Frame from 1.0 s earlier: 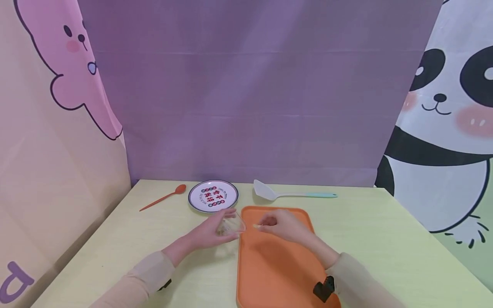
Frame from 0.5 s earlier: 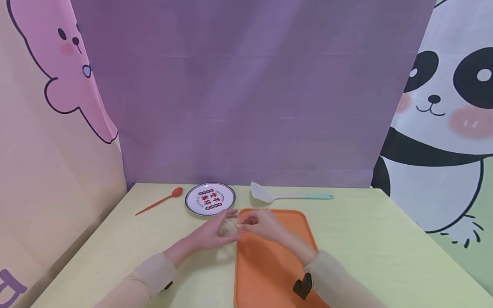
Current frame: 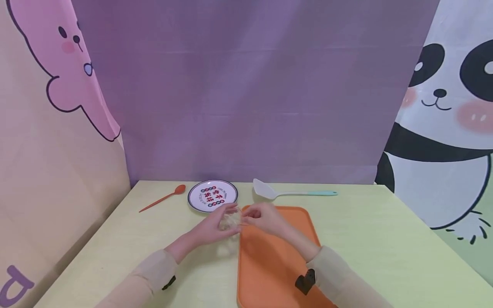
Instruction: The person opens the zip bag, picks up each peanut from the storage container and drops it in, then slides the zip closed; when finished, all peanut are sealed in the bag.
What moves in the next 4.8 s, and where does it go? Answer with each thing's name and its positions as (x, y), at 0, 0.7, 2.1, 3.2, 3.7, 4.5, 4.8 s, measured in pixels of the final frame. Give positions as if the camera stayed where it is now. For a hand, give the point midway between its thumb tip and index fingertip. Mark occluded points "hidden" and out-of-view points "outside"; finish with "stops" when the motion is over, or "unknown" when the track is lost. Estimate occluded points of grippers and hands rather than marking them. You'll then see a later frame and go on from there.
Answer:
clear zip bag with peanuts: (230, 222) (229, 227) (268, 213) (262, 221) stops
left hand: (249, 214) (243, 207) (260, 193) (265, 198) (264, 198) (260, 196) (257, 197)
right hand: (252, 216) (250, 228) (289, 188) (266, 200) (269, 200) (288, 203) (287, 202)

